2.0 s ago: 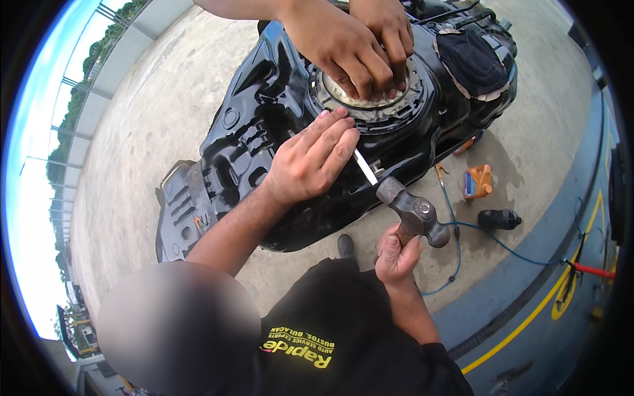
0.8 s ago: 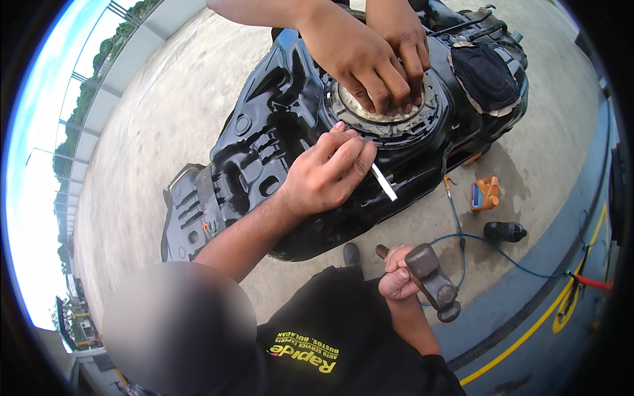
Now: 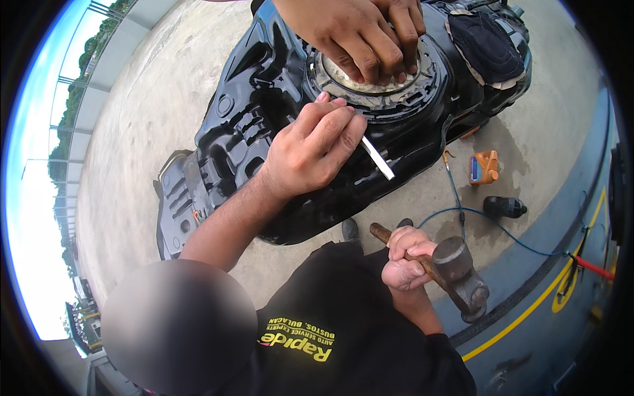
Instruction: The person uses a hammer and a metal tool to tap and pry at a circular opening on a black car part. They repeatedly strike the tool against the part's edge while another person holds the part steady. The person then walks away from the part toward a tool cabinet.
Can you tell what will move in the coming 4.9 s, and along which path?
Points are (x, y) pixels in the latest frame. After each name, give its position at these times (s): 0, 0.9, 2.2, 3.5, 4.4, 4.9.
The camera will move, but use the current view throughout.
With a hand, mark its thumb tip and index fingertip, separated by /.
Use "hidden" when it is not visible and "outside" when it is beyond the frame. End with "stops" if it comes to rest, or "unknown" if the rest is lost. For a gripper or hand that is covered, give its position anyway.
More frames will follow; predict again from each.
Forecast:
ball-peen hammer with wooden handle: (441, 274) (449, 256) (422, 209) (515, 208) (542, 85) (517, 36)
silver metal chisel: (368, 147) (367, 143) (362, 144) (489, 196) (468, 68) (450, 57)
left hand: (344, 134)/(360, 116) (344, 130)/(364, 113) (335, 120)/(358, 115) (456, 201)/(482, 172) (471, 76)/(469, 54) (458, 64)/(447, 43)
right hand: (400, 250)/(399, 235) (423, 253)/(420, 238) (400, 224)/(400, 220) (507, 216)/(500, 217) (546, 99)/(532, 103) (525, 42)/(512, 49)

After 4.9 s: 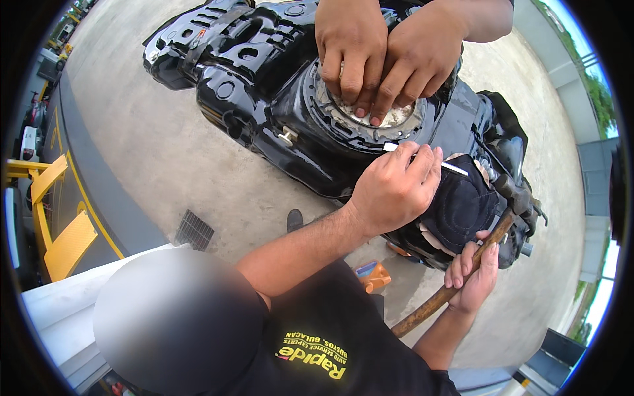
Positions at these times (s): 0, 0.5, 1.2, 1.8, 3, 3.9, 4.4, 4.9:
ball-peen hammer with wooden handle: (497, 234) (489, 228) (479, 223) (492, 229) (475, 219) (512, 230) stops
silver metal chisel: (426, 158) (443, 163) (442, 163) (459, 160) (463, 145) (464, 155) stops
left hand: (425, 170)/(438, 150) (422, 166)/(441, 149) (425, 162)/(437, 152) (445, 165)/(441, 158) (447, 158)/(442, 151) stops
right hand: (496, 244)/(481, 233) (485, 238)/(468, 233) (479, 232)/(461, 231) (495, 231)/(479, 229) (478, 222)/(460, 226) (510, 219)/(494, 218) (511, 217)/(496, 219) (514, 217)/(502, 216)

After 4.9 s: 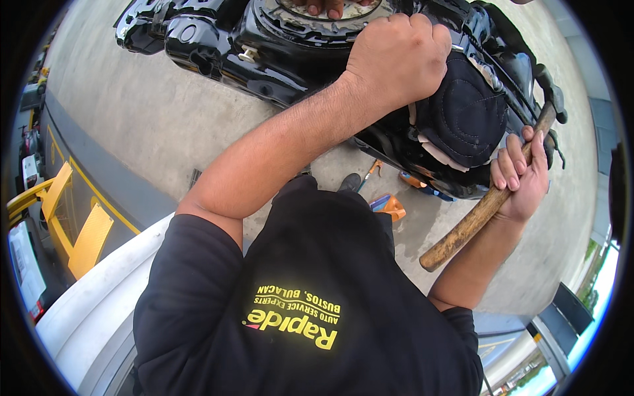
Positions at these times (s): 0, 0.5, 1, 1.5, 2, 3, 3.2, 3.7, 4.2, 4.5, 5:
ball-peen hammer with wooden handle: (530, 147) (527, 150) (421, 194) (396, 171) (339, 123) (252, 128) (240, 106) (227, 126) (198, 82) (213, 25) (197, 30)
silver metal chisel: (454, 47) (450, 48) (295, 155) (213, 235) (171, 115) outside outside outside outside outside outside
left hand: (432, 53)/(423, 45) (432, 60)/(427, 49) (289, 168)/(284, 167) (221, 232)/(219, 236) (171, 121)/(174, 123) outside outside outside outside outside outside
right hand: (531, 129)/(515, 125) (529, 148)/(512, 152) (417, 219)/(426, 209) (369, 184)/(377, 185) (316, 124)/(319, 122) (251, 125)/(256, 124) (238, 102)/(247, 104) (220, 117)/(230, 120) (196, 79)/(205, 75) (211, 46)/(215, 21) (217, 35)/(209, 15)

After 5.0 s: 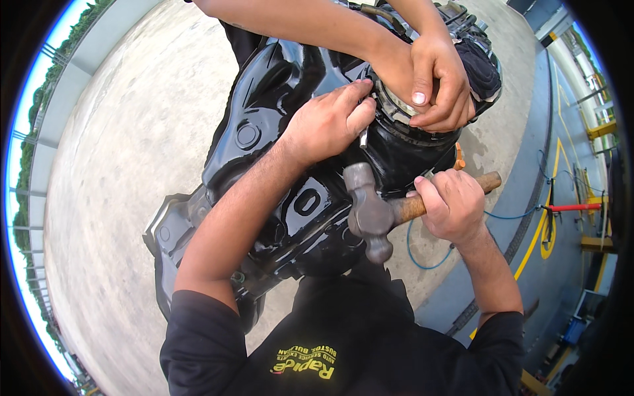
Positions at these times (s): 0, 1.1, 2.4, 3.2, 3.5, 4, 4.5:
ball-peen hammer with wooden handle: (403, 209) (407, 195) (444, 226) (426, 211) (416, 199) (419, 244) (421, 220)
silver metal chisel: (365, 133) (371, 130) (234, 153) (359, 126) (366, 129) (372, 131) (373, 133)
left hand: (357, 116)/(370, 100) (361, 111)/(370, 100) (242, 144)/(245, 123) (353, 117)/(367, 96) (362, 115)/(368, 99) stops
right hand: (417, 192)/(422, 182) (423, 197)/(428, 188) (436, 224)/(443, 213) (420, 201)/(431, 185) (423, 189)/(423, 171) (415, 205)/(421, 187) (424, 206)/(428, 187)

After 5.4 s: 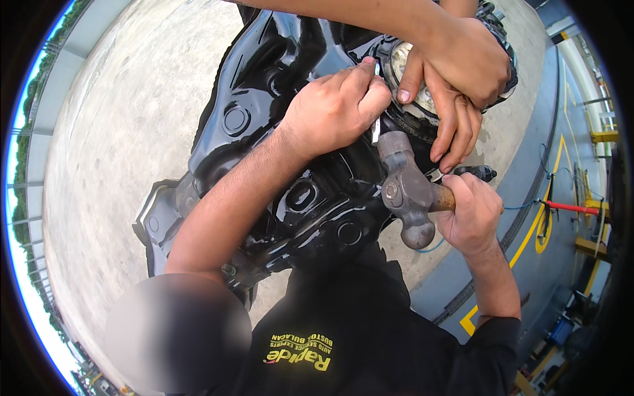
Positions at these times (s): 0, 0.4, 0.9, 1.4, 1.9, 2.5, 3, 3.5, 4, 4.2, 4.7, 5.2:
ball-peen hammer with wooden handle: (434, 197) (428, 196) (439, 213) (436, 263) (427, 240) (424, 276) (431, 182) (475, 241) (520, 135) (518, 109) (512, 74) (493, 51)
silver metal chisel: (376, 119) (380, 113) (379, 119) (380, 117) (382, 113) (381, 114) (373, 110) (161, 187) (238, 237) (262, 266) (265, 265) (265, 275)
left hand: (366, 98)/(377, 85) (374, 99)/(374, 87) (369, 97)/(377, 84) (373, 100)/(378, 84) (368, 96)/(385, 83) (368, 96)/(383, 82) (367, 94)/(379, 81) (188, 156)/(181, 150) (238, 219)/(243, 223) (256, 250)/(267, 254) (256, 260)/(271, 263) (253, 274)/(275, 275)
right hand: (432, 195)/(448, 187) (434, 204)/(443, 197) (433, 211)/(448, 200) (440, 211)/(448, 200) (440, 202)/(447, 195) (430, 218)/(446, 216) (435, 193)/(450, 183) (466, 244)/(470, 242) (515, 136)/(510, 140) (513, 108)/(510, 117) (498, 78)/(504, 90) (487, 67)/(493, 82)

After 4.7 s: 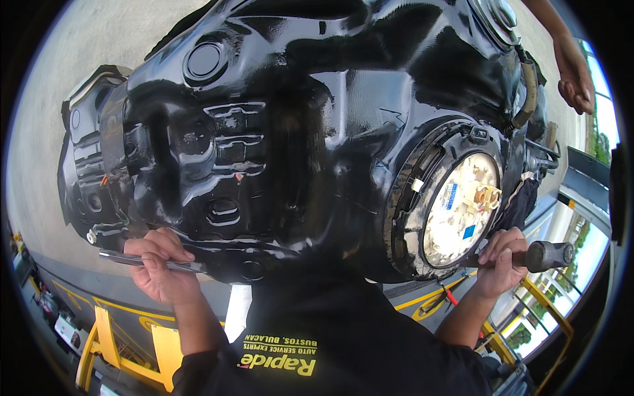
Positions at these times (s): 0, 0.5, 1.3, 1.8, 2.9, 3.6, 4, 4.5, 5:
ball-peen hammer with wooden handle: (520, 258) (528, 224) (511, 217) (520, 258) (528, 221) (537, 216) (534, 217) stops
silver metal chisel: (152, 261) (150, 270) (142, 272) (489, 179) (466, 123) (480, 134) (488, 126) (487, 131) (474, 110)
left hand: (144, 258)/(161, 255) (136, 269)/(161, 268) (120, 270)/(146, 259) (476, 216)/(491, 155) (455, 164)/(430, 165) (470, 160)/(435, 156) (471, 165)/(436, 149) (473, 170)/(435, 152) (461, 158)/(429, 130)
right hand: (507, 250)/(500, 256) (510, 231)/(499, 239) (504, 211)/(494, 222) (513, 252)/(508, 257) (524, 216)/(521, 217) (532, 210)/(527, 208) (530, 208)/(526, 209) stops

